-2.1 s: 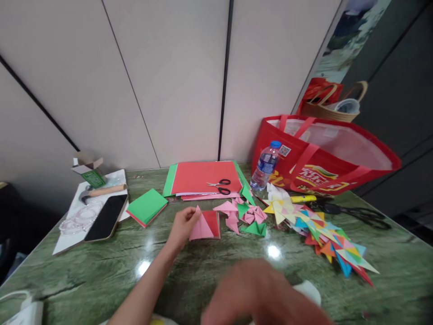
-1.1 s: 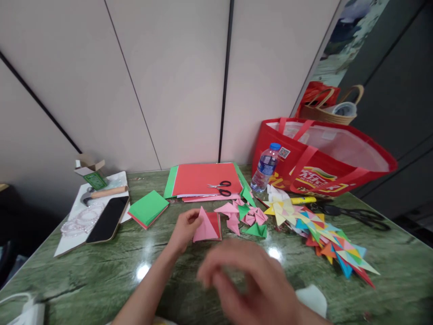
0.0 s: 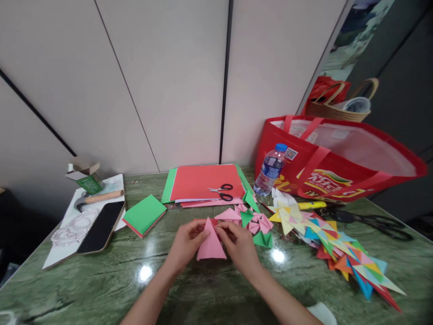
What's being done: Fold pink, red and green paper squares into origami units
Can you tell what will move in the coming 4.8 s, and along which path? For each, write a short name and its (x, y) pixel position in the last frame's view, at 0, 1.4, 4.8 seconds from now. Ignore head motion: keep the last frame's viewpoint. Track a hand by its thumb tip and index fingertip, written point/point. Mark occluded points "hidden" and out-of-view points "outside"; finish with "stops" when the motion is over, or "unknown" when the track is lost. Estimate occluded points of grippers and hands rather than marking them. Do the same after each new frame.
folded pink origami paper: (210, 243) (211, 244) (198, 243)
left hand: (212, 232)/(215, 222) (214, 238)/(219, 226) (207, 229)/(203, 227)

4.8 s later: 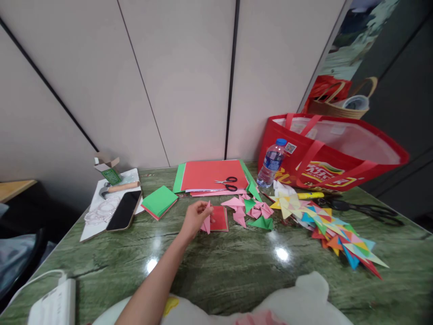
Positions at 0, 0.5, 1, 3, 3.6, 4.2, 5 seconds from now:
folded pink origami paper: (206, 220) (207, 221) (209, 219) (209, 216) (217, 220) (217, 221) (218, 216)
left hand: (214, 208)/(210, 208) (216, 210)/(212, 209) (218, 210)/(210, 205) (216, 208)/(214, 209) (223, 212)/(225, 220) (222, 211)/(227, 220) (219, 209)/(224, 218)

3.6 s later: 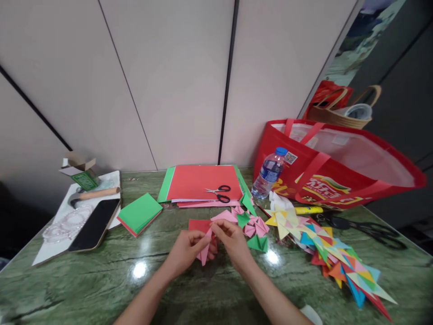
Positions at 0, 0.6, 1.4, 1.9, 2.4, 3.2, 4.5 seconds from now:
folded pink origami paper: (205, 247) (206, 249) (206, 242) (204, 248) (205, 253) (206, 235) (202, 242)
left hand: (213, 238)/(216, 247) (211, 237)/(218, 247) (209, 234)/(214, 243) (209, 232)/(217, 247) (215, 245)/(214, 254) (211, 240)/(212, 239) (205, 232)/(203, 239)
right hand: (213, 226)/(211, 229) (213, 229)/(213, 230) (214, 229)/(212, 221) (211, 233)/(211, 231) (213, 229)/(214, 236) (210, 232)/(208, 227) (205, 238)/(204, 230)

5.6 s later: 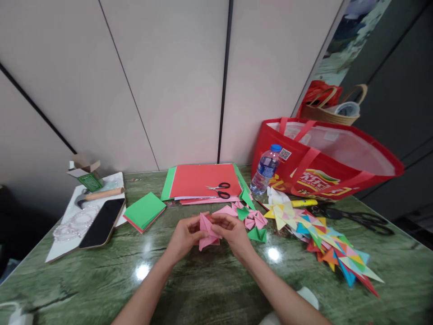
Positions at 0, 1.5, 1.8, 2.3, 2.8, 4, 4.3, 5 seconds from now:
folded pink origami paper: (206, 232) (206, 225) (208, 232) (209, 231) (210, 230) (209, 243) (211, 243) (207, 240)
left hand: (211, 236)/(211, 216) (207, 228)/(211, 216) (210, 232)/(216, 227) (206, 227)/(207, 216) (212, 228)/(211, 224) (215, 232)/(211, 236) (217, 236)/(209, 248) (214, 231)/(206, 239)
right hand: (212, 228)/(212, 218) (212, 224)/(211, 228) (212, 227)/(214, 228) (212, 226)/(212, 224) (213, 227)/(210, 225) (212, 227)/(211, 226) (213, 224)/(214, 229) (212, 229)/(212, 225)

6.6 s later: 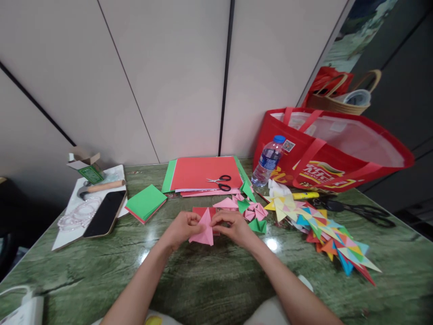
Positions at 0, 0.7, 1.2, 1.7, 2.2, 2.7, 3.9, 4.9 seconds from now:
folded pink origami paper: (204, 229) (207, 224) (210, 218) (206, 224) (210, 220) (209, 220) (210, 221) (205, 221)
left hand: (210, 227)/(202, 230) (212, 228)/(211, 229) (215, 224)/(217, 224) (212, 221)/(215, 228) (215, 228)/(214, 227) (215, 229)/(216, 225) (216, 238)/(220, 215) (206, 217)/(205, 207)
right hand: (211, 227)/(210, 228) (212, 227)/(215, 218) (214, 221)/(220, 218) (212, 224)/(209, 218) (213, 222)/(212, 215) (213, 224)/(212, 216) (216, 219)/(215, 212) (214, 217)/(211, 212)

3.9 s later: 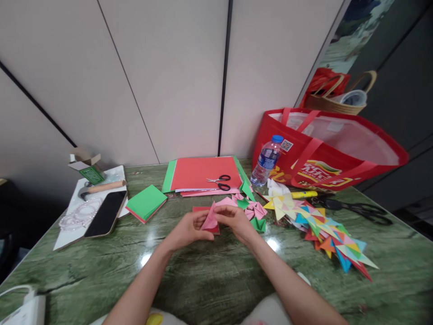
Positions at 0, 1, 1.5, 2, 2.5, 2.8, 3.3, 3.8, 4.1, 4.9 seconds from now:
folded pink origami paper: (210, 219) (205, 219) (204, 221) (203, 222) (205, 221) (205, 219) (209, 226) (207, 216) (206, 227) (208, 230)
left hand: (216, 236)/(220, 214) (206, 216)/(205, 206) (206, 215)/(203, 207) (206, 216)/(206, 212) (209, 218)/(210, 214) (212, 221)/(212, 218) (211, 220)/(213, 217) (212, 221)/(214, 221) (203, 210)/(206, 209) (209, 220)/(207, 215)
right hand: (216, 217)/(215, 211) (214, 216)/(211, 211) (218, 218)/(208, 215) (217, 224)/(209, 218) (216, 225)/(209, 223) (212, 222)/(210, 211) (215, 217)/(214, 209) (214, 223)/(217, 214) (212, 229)/(213, 216) (212, 221)/(209, 217)

